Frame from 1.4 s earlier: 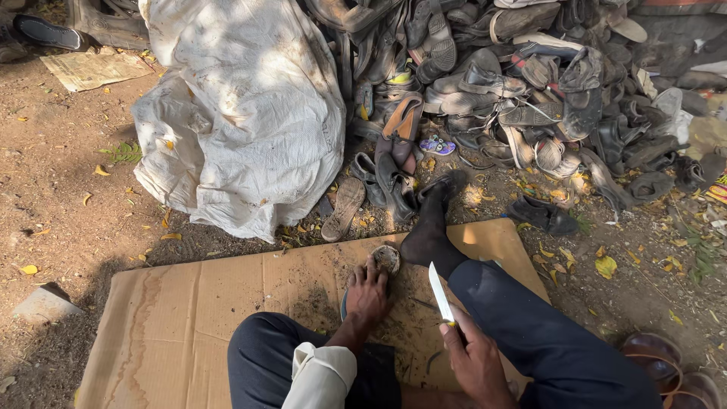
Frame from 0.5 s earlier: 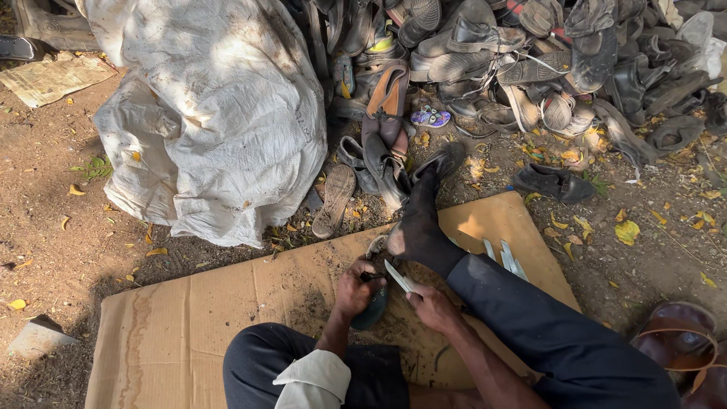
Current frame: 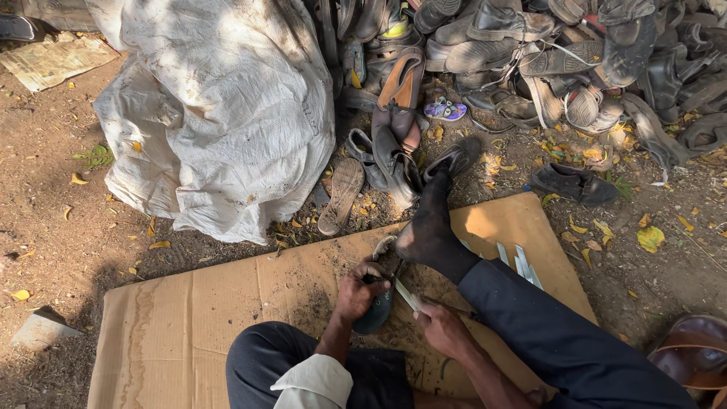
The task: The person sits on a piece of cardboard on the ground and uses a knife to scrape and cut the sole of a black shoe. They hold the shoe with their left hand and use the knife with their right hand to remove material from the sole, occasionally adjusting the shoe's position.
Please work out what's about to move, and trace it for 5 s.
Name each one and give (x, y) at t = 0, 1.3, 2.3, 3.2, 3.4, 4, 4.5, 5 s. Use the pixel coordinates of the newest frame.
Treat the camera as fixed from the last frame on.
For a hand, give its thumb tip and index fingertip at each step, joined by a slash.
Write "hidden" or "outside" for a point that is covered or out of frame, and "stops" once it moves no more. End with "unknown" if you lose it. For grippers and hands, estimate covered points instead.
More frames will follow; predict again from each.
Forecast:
yellow-handled knife: (416, 306) (402, 343) (411, 329) (422, 368) (421, 353) (431, 385) (430, 376) (431, 351)
worn black shoe with pale-edged sole: (377, 286) (376, 290) (386, 275) (401, 290) (406, 293) (416, 298) stops
left hand: (390, 285)/(380, 281) (380, 280)/(374, 275) (386, 290)/(374, 296) (393, 296)/(392, 311) (396, 301)/(399, 314) (395, 302)/(407, 301) (398, 303)/(416, 300) (392, 307)/(413, 294)
right hand: (417, 314)/(414, 298) (402, 339)/(403, 323) (412, 335)/(409, 313) (421, 374)/(425, 350) (422, 365)/(423, 355) (424, 380)/(433, 355) (421, 377)/(431, 355) (419, 370)/(426, 350)

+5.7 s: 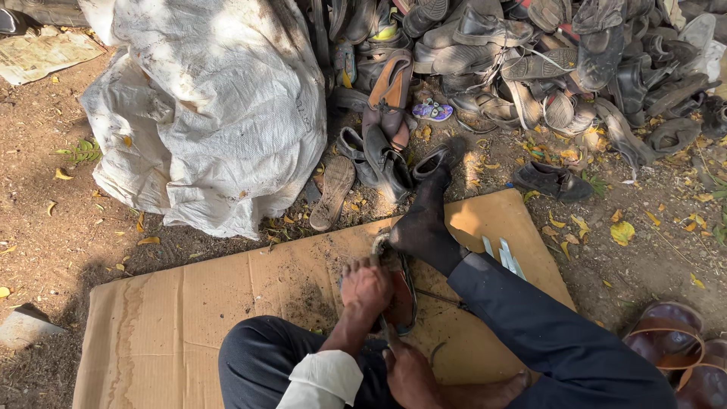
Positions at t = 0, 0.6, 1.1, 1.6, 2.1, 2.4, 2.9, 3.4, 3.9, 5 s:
yellow-handled knife: (392, 339) (384, 274) (383, 289) (378, 291) (387, 311) (379, 318) (387, 347) (383, 329) (428, 349) (409, 330)
worn black shoe with pale-edged sole: (395, 284) (394, 282) (395, 281) (397, 286) (398, 288) (394, 288) (383, 294) (394, 291) (384, 296) (384, 296)
dark teal shoe upper piece: hidden hidden hidden hidden hidden hidden (383, 368) (374, 353) (344, 284) hidden
reddish-brown insole: hidden hidden hidden hidden (387, 309) (387, 309) (387, 309) (387, 309) (387, 309) (340, 285)
left hand: (378, 273)/(370, 265) (375, 282)/(368, 284) (372, 294)/(363, 293) (371, 305)/(361, 306) (370, 313)/(359, 313) (378, 328)/(371, 317) (373, 354)/(364, 356) (359, 357)/(355, 355) (345, 288)/(326, 282) (334, 285)/(326, 276)
right hand: (387, 358)/(391, 329) (391, 287)/(381, 268) (390, 307)/(387, 289) (386, 310)/(381, 293) (399, 340)/(397, 328) (404, 348)/(405, 344) (413, 376)/(401, 346) (398, 349)/(394, 324) (409, 313)/(414, 315) (413, 339)/(408, 315)

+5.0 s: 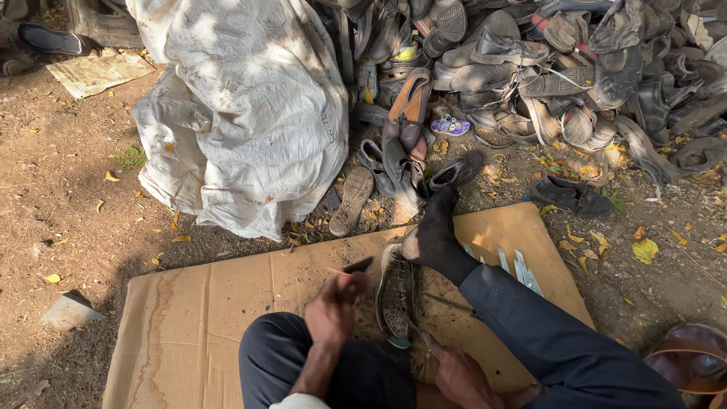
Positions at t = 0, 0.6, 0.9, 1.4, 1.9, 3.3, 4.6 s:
yellow-handled knife: (421, 335) (425, 335) (435, 335) (465, 307) (476, 326) (412, 305) (410, 329)
worn black shoe with pale-edged sole: (395, 294) (395, 294) (403, 293) (391, 284) (394, 270) stops
left hand: (350, 285)/(343, 277) (205, 364)/(192, 344) (379, 297)/(401, 279) (398, 316)/(395, 305) (415, 287)/(410, 279) (400, 301)/(400, 300) (392, 308)/(394, 300)
right hand: (425, 344)/(421, 321) (432, 354)/(430, 331) (435, 349)/(433, 327) (465, 321)/(468, 303) (477, 353)/(482, 326) (419, 323)/(416, 300) (414, 341)/(414, 323)

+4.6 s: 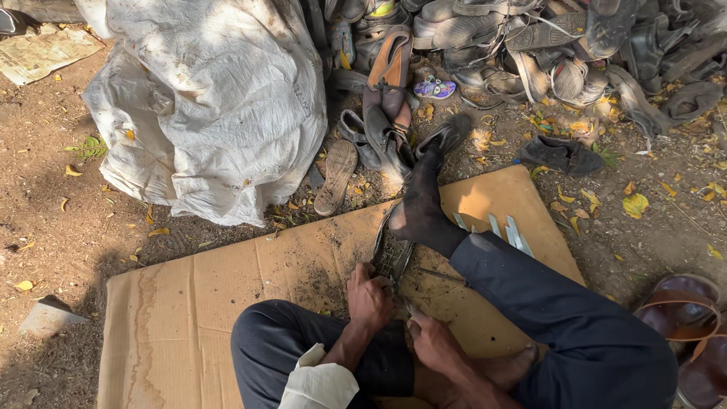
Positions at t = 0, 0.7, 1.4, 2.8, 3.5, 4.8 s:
yellow-handled knife: (409, 309) (396, 325) (404, 316) (403, 350) (404, 294) (416, 315)
left hand: (389, 291)/(390, 282) (379, 293)/(379, 271) (376, 293)/(378, 277) (361, 265)/(361, 260) (366, 292)/(372, 282) (362, 264)/(347, 265)
right hand: (413, 322)/(412, 303) (402, 339)/(399, 326) (408, 331)/(400, 320) (405, 366)/(409, 349) (402, 308)/(400, 301) (413, 326)/(408, 312)

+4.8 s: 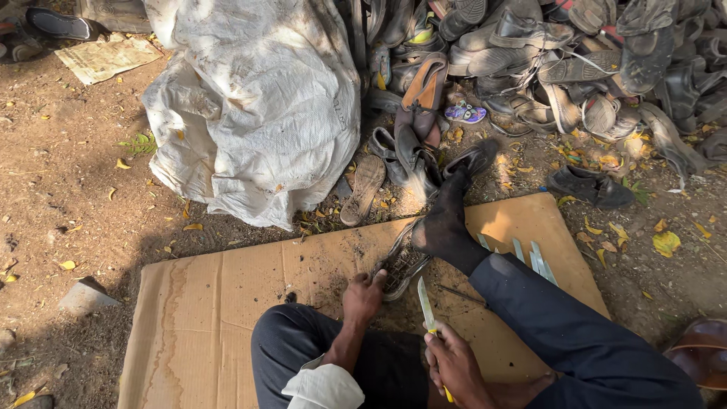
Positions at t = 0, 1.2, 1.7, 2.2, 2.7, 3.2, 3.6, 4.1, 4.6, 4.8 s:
yellow-handled knife: (431, 325) (467, 324) (466, 341) (434, 291) (426, 282) (431, 290) (424, 286) (428, 306) (422, 294) (426, 297)
worn black shoe with pale-edged sole: (401, 261) (366, 268) (416, 239) (409, 236) (405, 239) (408, 239) stops
left hand: (379, 274)/(364, 274) (399, 315)/(397, 301) (411, 294)/(423, 283) (414, 291)/(415, 289) (425, 290)/(418, 290) (415, 292)/(413, 286) (418, 288)/(413, 285) (414, 288)/(410, 284) (401, 275)/(402, 285) (415, 287)/(411, 280)
right hand: (428, 335)/(423, 323) (461, 328)/(453, 317) (461, 350)/(453, 327) (440, 306)/(435, 296) (437, 295)/(432, 289) (443, 306)/(443, 309) (435, 308)/(433, 312) (432, 308)/(429, 302) (422, 308)/(422, 316) (423, 304)/(420, 305)

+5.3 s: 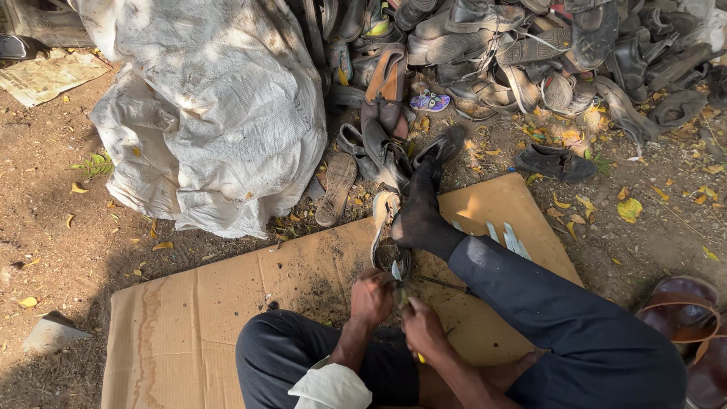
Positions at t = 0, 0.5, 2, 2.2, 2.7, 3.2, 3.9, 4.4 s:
yellow-handled knife: (402, 293) (388, 306) (438, 292) (423, 289) (416, 296) (413, 317) (389, 293) (389, 293)
worn black shoe with pale-edged sole: (390, 239) (389, 238) (62, 138) hidden hidden hidden hidden hidden
black sandal with brown sole: (336, 190) (336, 190) (336, 190) (336, 190) (326, 177) (332, 208) (371, 223) (380, 265)
left hand: (389, 283)/(395, 282) (375, 271)/(379, 274) (45, 200)/(73, 176) (257, 175)/(260, 176) (318, 196)/(302, 198) (320, 224)/(298, 233) (350, 257)/(348, 244) (356, 276)/(355, 256)
right hand: (404, 306)/(401, 303) (386, 287)/(386, 275) (433, 312)/(427, 311) (422, 310)/(419, 308) (410, 322)/(416, 313) (416, 333)/(420, 315) (447, 250)/(450, 236) (410, 246)/(394, 242)

